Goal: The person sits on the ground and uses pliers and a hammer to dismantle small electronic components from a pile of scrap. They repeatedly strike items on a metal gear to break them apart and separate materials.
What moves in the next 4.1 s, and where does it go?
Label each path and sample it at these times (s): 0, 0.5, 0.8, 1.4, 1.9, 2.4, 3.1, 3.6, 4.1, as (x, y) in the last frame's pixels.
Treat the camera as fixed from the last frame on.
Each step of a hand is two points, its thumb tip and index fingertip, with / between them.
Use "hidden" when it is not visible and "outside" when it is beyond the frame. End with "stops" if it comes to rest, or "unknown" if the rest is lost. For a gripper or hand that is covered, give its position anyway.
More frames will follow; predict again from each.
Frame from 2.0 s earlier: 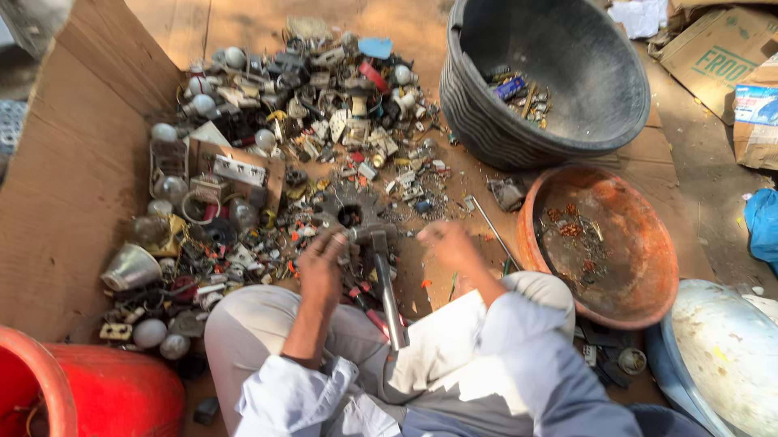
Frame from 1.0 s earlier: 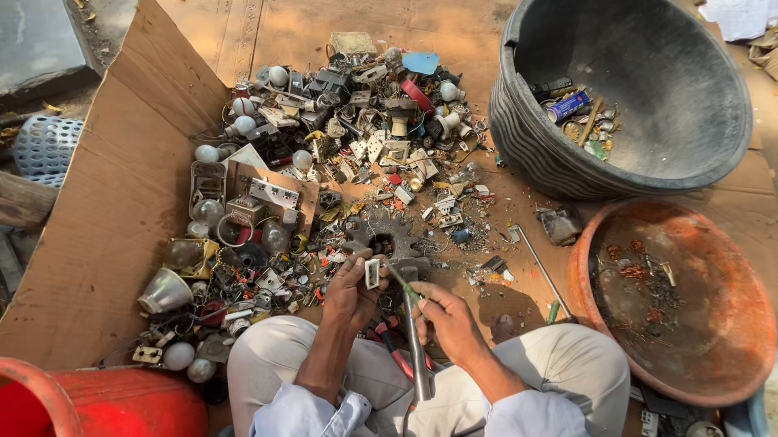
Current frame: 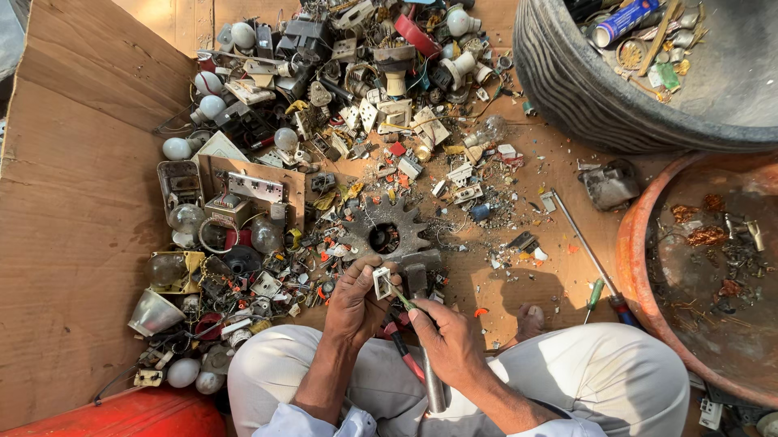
white rectangular switch: (382, 283) (380, 282) (386, 285) (390, 293) (400, 296) (406, 290) (403, 290) (398, 284) (408, 292)
small green screwdriver: (405, 302) (402, 302) (399, 308) (399, 368) (411, 350) (413, 334) (419, 334) (423, 334) (408, 343)
left hand: (366, 268)/(376, 261) (364, 267)/(376, 261) (373, 273)/(385, 265) (382, 280)/(395, 271) (392, 287)/(391, 263) (399, 280)/(403, 265) (395, 281)/(401, 268) (379, 269)/(393, 263) (395, 270)/(399, 271)
right hand: (413, 313)/(412, 303) (411, 313)/(408, 306) (417, 308)/(402, 316) (405, 334)/(408, 317) (420, 324)/(432, 312) (430, 307)/(436, 299) (426, 316)/(440, 293) (431, 310)/(432, 296) (406, 311)/(406, 288)

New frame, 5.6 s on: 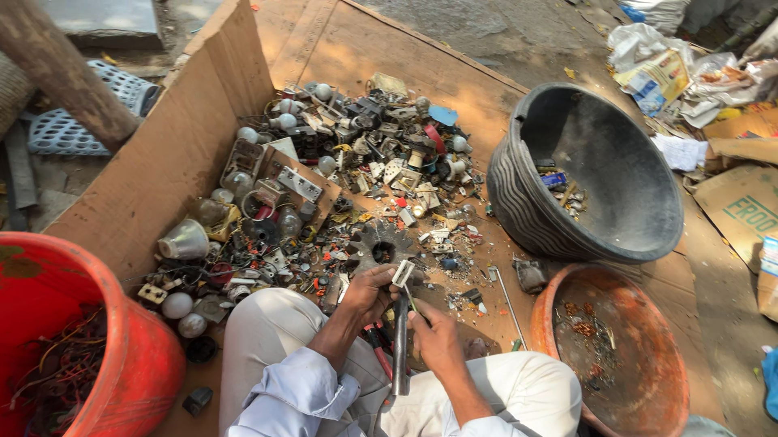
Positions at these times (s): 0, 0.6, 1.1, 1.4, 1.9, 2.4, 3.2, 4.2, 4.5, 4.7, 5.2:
white rectangular switch: (402, 273) (402, 276) (401, 275) (399, 273) (397, 272) (397, 275) (399, 285) stops
left hand: (393, 268)/(406, 268) (392, 271)/(404, 270) (392, 273)/(405, 272) (389, 272)/(401, 268) (387, 270)/(399, 266) (388, 271)/(399, 268) (392, 280)/(400, 278) stops
right hand: (412, 315)/(409, 300) (410, 310)/(406, 296) (409, 305)/(411, 287) (402, 297)/(396, 286) (408, 307)/(411, 290) (407, 307)/(410, 291) (412, 309)/(402, 309) (411, 312)/(418, 307) (410, 307)/(412, 309) (408, 312)/(420, 303) (413, 306)/(420, 309)

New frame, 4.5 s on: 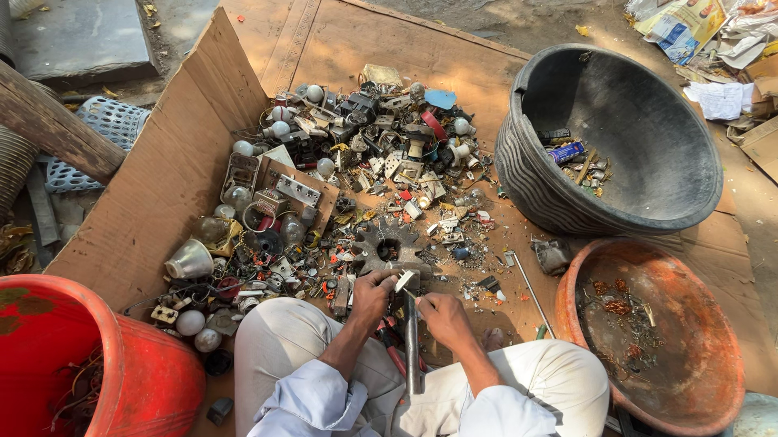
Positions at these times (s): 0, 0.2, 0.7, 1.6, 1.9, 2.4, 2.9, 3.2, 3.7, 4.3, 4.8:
white rectangular switch: (404, 280) (403, 278) (406, 281) (404, 276) (403, 277) (417, 282) (428, 278) (445, 275) (362, 291) (236, 317) (236, 317)
small green screwdriver: (413, 297) (420, 299) (417, 296) (423, 296) (422, 295) (429, 299) (436, 303) (445, 307) (379, 271) (435, 321) (458, 260)
left hand: (396, 277)/(400, 272) (396, 277)/(400, 272) (397, 277)/(400, 271) (395, 274)/(402, 270) (395, 274)/(401, 270) (404, 283)/(410, 279) (380, 272)/(388, 274) (380, 266)/(387, 269) (377, 263)/(382, 258) (368, 258)/(391, 254) (347, 268)/(350, 260)
right hand: (417, 300)/(420, 301) (415, 305)/(427, 294) (420, 298)/(428, 300) (421, 301)/(430, 295) (422, 299)/(427, 290) (409, 294)/(419, 277) (439, 284)/(425, 282) (446, 279)/(448, 280) (366, 269)/(364, 260) (437, 297)/(421, 293) (613, 290)/(612, 272)

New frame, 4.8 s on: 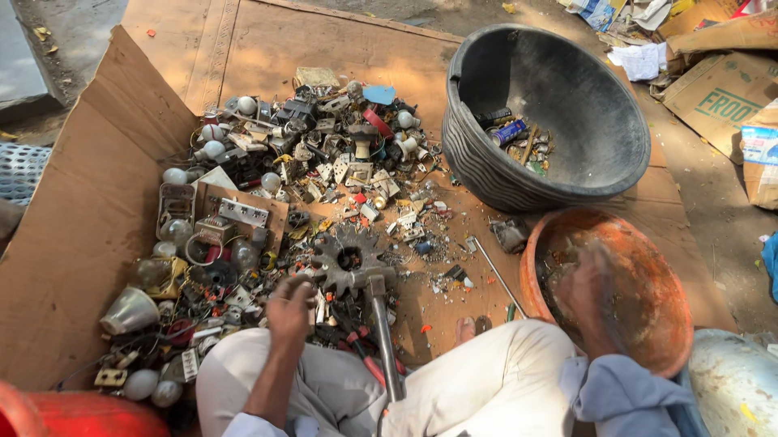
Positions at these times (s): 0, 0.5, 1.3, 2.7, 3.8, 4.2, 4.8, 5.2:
small green screwdriver: (418, 254) (429, 201) (431, 208) (414, 324) stops
red and black pliers: (361, 346) (361, 346) (361, 346) (361, 346) (367, 310) (364, 310) (370, 308) (360, 329)
small beige electrical component: hidden hidden hidden (316, 280) (319, 280) (325, 289) (330, 292) hidden
left hand: (306, 285)/(309, 276) (322, 287)/(319, 284) (322, 289)/(321, 287) (324, 285)/(315, 263) (328, 289)/(325, 270) (326, 295)/(326, 275) (329, 299)/(330, 282) (312, 280)/(319, 301)
right hand: (569, 265)/(566, 248) (425, 209)/(432, 208) (430, 217)/(431, 220) (360, 343)/(360, 336) (376, 353)/(360, 310) (392, 342)/(379, 308) (390, 334)/(374, 312) (379, 358)/(359, 334)

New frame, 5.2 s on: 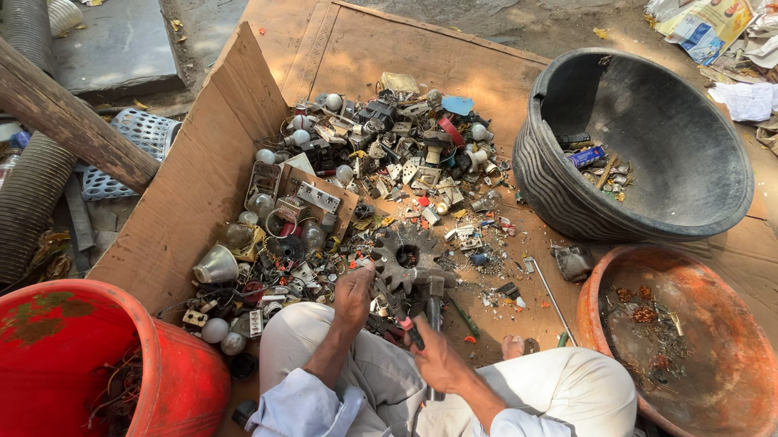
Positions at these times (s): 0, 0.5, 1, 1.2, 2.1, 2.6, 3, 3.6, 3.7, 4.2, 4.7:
red and black pliers: (407, 323) (410, 326) (419, 328) (411, 331) (418, 341) (426, 325) (439, 325) (437, 332) (430, 334) (413, 331) (436, 312)
small beige electrical component: hidden hidden hidden hidden (390, 279) (395, 278) (399, 283) (403, 279) (401, 281) (373, 271) (391, 279)
left hand: (370, 266)/(373, 289) (378, 265)/(379, 287) (390, 278)/(379, 294) (377, 271)/(376, 290) (379, 269)/(394, 274) (391, 278)/(397, 278) (400, 285)/(396, 289) (399, 278)/(394, 300) (390, 276)/(387, 299) (369, 267)/(370, 290) (382, 277)/(387, 295)
right hand: (421, 354)/(405, 328) (426, 359)/(419, 335) (438, 358)/(427, 332) (431, 365)/(412, 334) (430, 394)/(408, 348) (438, 368)/(435, 325) (469, 347)/(455, 327) (455, 360)/(451, 332) (434, 357)/(438, 339) (420, 360)/(425, 331) (462, 325)/(451, 308)

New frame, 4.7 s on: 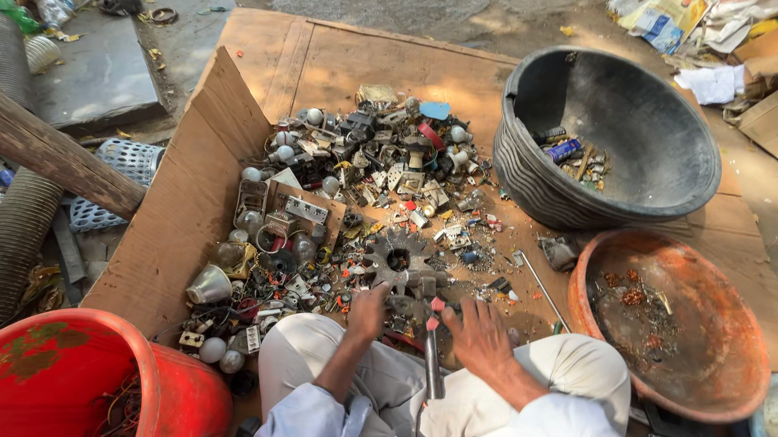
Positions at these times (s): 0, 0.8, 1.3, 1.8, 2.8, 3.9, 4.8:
red and black pliers: (433, 313) (442, 321) (622, 313) (619, 293) (422, 303) (431, 296) (428, 327)
small beige electrical component: (388, 285) (354, 288) (359, 302) (371, 294) hidden hidden hidden
left hand: (379, 284)/(385, 302) (339, 278)/(352, 274) (365, 266)/(378, 279) (371, 272)/(377, 277) (420, 326)/(419, 329) (427, 320)/(424, 324) (374, 283)/(376, 275)
right hand: (459, 324)/(447, 308) (442, 368)/(431, 333) (610, 318)/(607, 298) (596, 320)/(607, 297) (478, 288)/(480, 291) (468, 303)/(471, 295) (439, 371)/(432, 337)

